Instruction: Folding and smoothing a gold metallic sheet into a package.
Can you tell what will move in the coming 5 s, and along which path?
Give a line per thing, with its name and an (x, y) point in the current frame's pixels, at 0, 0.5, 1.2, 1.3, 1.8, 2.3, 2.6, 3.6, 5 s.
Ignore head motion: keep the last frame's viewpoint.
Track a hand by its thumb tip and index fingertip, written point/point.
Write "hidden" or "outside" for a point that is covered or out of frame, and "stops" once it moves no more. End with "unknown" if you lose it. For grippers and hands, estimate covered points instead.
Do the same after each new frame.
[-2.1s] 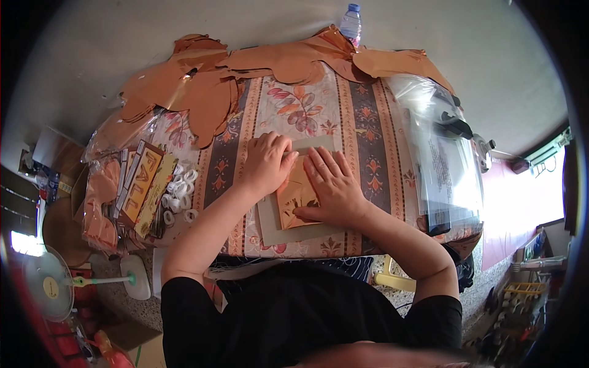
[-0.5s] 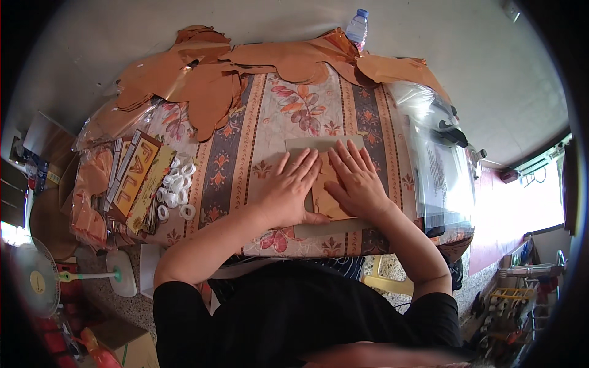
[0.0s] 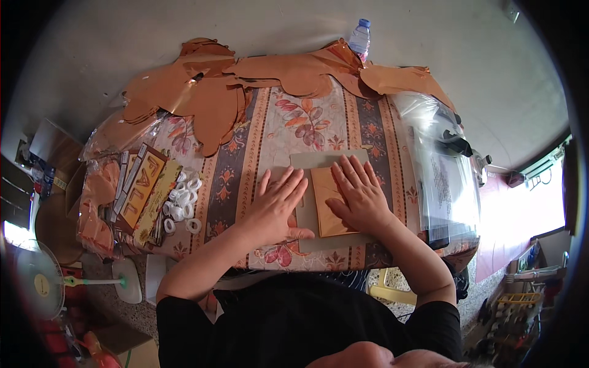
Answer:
folded gold metallic sheet: (339, 201) (339, 196) (338, 189) (338, 187) (340, 202) (344, 193) hidden hidden (335, 192)
gray cardboard backing card: (333, 200) (333, 193) (332, 183) (332, 182) (335, 199) (340, 191) hidden hidden (329, 190)
clear plastic bag with warning text: hidden hidden hidden (446, 184) (423, 164) (234, 188) (246, 191) (261, 189) (255, 189)
left hand: (312, 238)/(302, 178) (312, 223)/(309, 168) (425, 193)/(431, 189) (424, 194)/(428, 191) (404, 154)/(405, 152) (219, 190)/(223, 188) (236, 191)/(238, 189) (275, 209)/(279, 192) (292, 190)/(283, 186)

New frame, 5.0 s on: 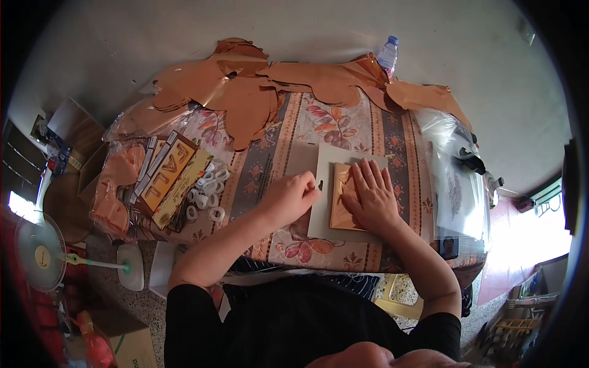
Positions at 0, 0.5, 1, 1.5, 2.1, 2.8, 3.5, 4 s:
left hand: (316, 191)/(308, 187) (307, 195)/(300, 181) (301, 189)/(301, 177) (307, 195)/(310, 186) (315, 202)/(311, 199) (316, 221)/(314, 198) (310, 207)/(318, 193) (315, 209)/(317, 199)

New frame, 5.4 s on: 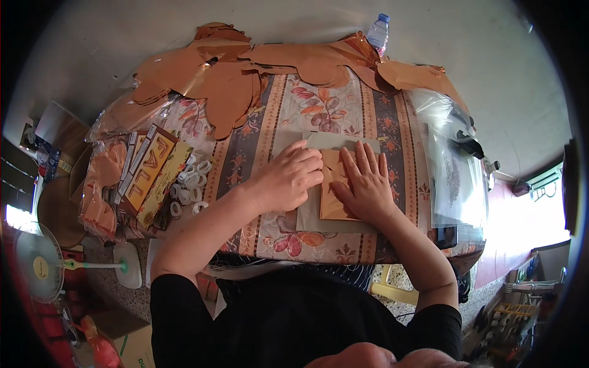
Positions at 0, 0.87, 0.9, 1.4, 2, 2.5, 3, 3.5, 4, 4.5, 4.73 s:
folded gold metallic sheet: hidden (343, 189) (343, 189) (341, 190) (343, 188) (346, 188) (328, 189) (313, 188) (309, 189) (291, 188) (290, 189)
gray cardboard backing card: hidden (338, 186) (337, 187) (337, 186) (337, 186) (339, 186) (320, 186) (306, 185) (305, 186) (291, 186) (289, 187)
clear plastic bag with warning text: (275, 179) (276, 182) (276, 183) (278, 183) (279, 184) (282, 184) (285, 183) (288, 182) (284, 184) (279, 185) (287, 187)
left hand: (306, 185)/(314, 178) (317, 189)/(315, 186) (317, 189)/(315, 186) (320, 192)/(315, 154) (326, 221)/(314, 159) unknown

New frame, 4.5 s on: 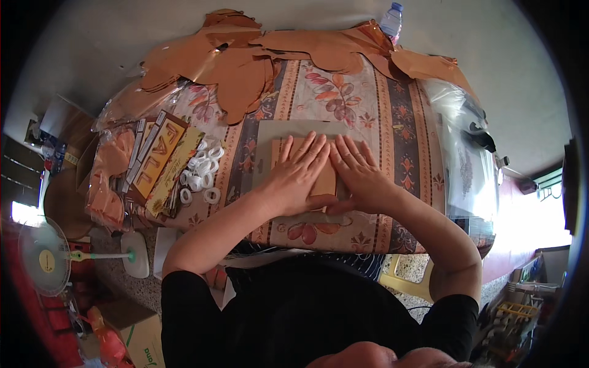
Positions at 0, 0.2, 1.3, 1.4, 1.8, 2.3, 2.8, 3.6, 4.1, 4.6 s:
folded gold metallic sheet: (303, 176) (302, 177) (324, 160) (322, 160) (322, 158) (315, 154) stops
gray cardboard backing card: (303, 173) (301, 174) (324, 157) (323, 157) (321, 154) (314, 150) stops
clear plastic bag with warning text: (291, 172) (299, 174) (324, 157) (323, 157) (321, 154) (314, 151) stops
left hand: (332, 199)/(324, 142) (326, 202)/(310, 156) (332, 229)/(340, 207) (332, 230)/(340, 207) (333, 230)/(340, 211) (334, 231)/(341, 212) (329, 233)/(338, 216) (334, 220)/(337, 206) (343, 181)/(349, 167) (343, 182)/(349, 168)
right hand: (329, 214)/(334, 144) (329, 211)/(337, 144) (354, 196)/(355, 193) (354, 196)/(355, 194) (354, 199)/(355, 197) (345, 197)/(348, 192) (342, 194)/(344, 187) (353, 185)/(359, 164) (385, 173)/(384, 165) (459, 121)/(462, 122)

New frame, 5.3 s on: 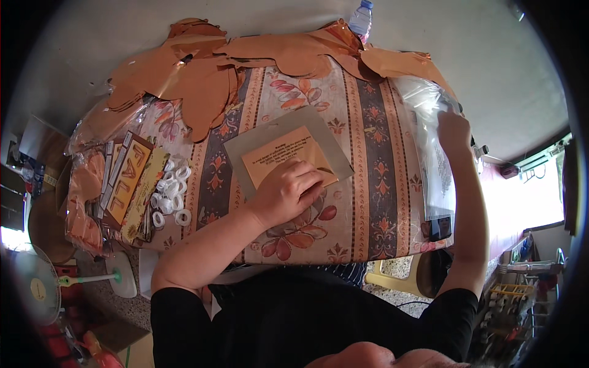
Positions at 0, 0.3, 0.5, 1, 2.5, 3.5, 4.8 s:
left hand: (319, 188)/(323, 178) (317, 184)/(317, 179) (319, 182)/(317, 176) (319, 189)/(320, 180) (313, 184)/(311, 178) (313, 191)/(320, 171) (283, 178)/(293, 155)
right hand: (437, 121)/(442, 124) (380, 200)/(389, 199) (365, 205)/(378, 204) (347, 183)/(359, 180) (342, 187)/(341, 181) (344, 196)/(339, 180) (345, 185)/(344, 177)

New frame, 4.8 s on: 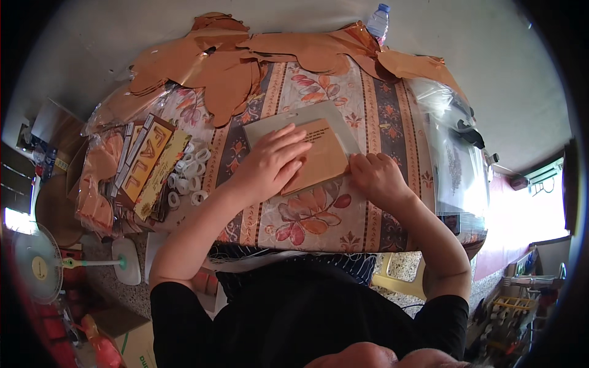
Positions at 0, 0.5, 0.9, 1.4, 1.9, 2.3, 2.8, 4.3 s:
folded gold metallic sheet: (306, 156) (309, 158) (309, 157) (310, 159) (310, 158) (312, 158) (311, 160) (298, 196)
gray cardboard backing card: (304, 151) (306, 153) (306, 152) (306, 154) (306, 154) (307, 154) (307, 154) (296, 188)
clear plastic bag with warning text: (305, 153) (307, 155) (306, 155) (307, 156) (306, 156) (307, 156) (308, 157) (296, 191)
left hand: (301, 167)/(312, 147) (305, 195)/(312, 170) (300, 184)/(314, 167) (302, 188)/(314, 165) (302, 187)/(315, 165) (302, 189)/(315, 166) (302, 190)/(313, 167) (267, 235)/(266, 232)
right hand: (359, 180)/(359, 172) (363, 176)/(363, 168) (318, 208)/(317, 201) (310, 220)/(304, 212) (301, 234)/(303, 217) (306, 227)/(302, 213) (516, 178)/(508, 190) (361, 222)/(362, 215)

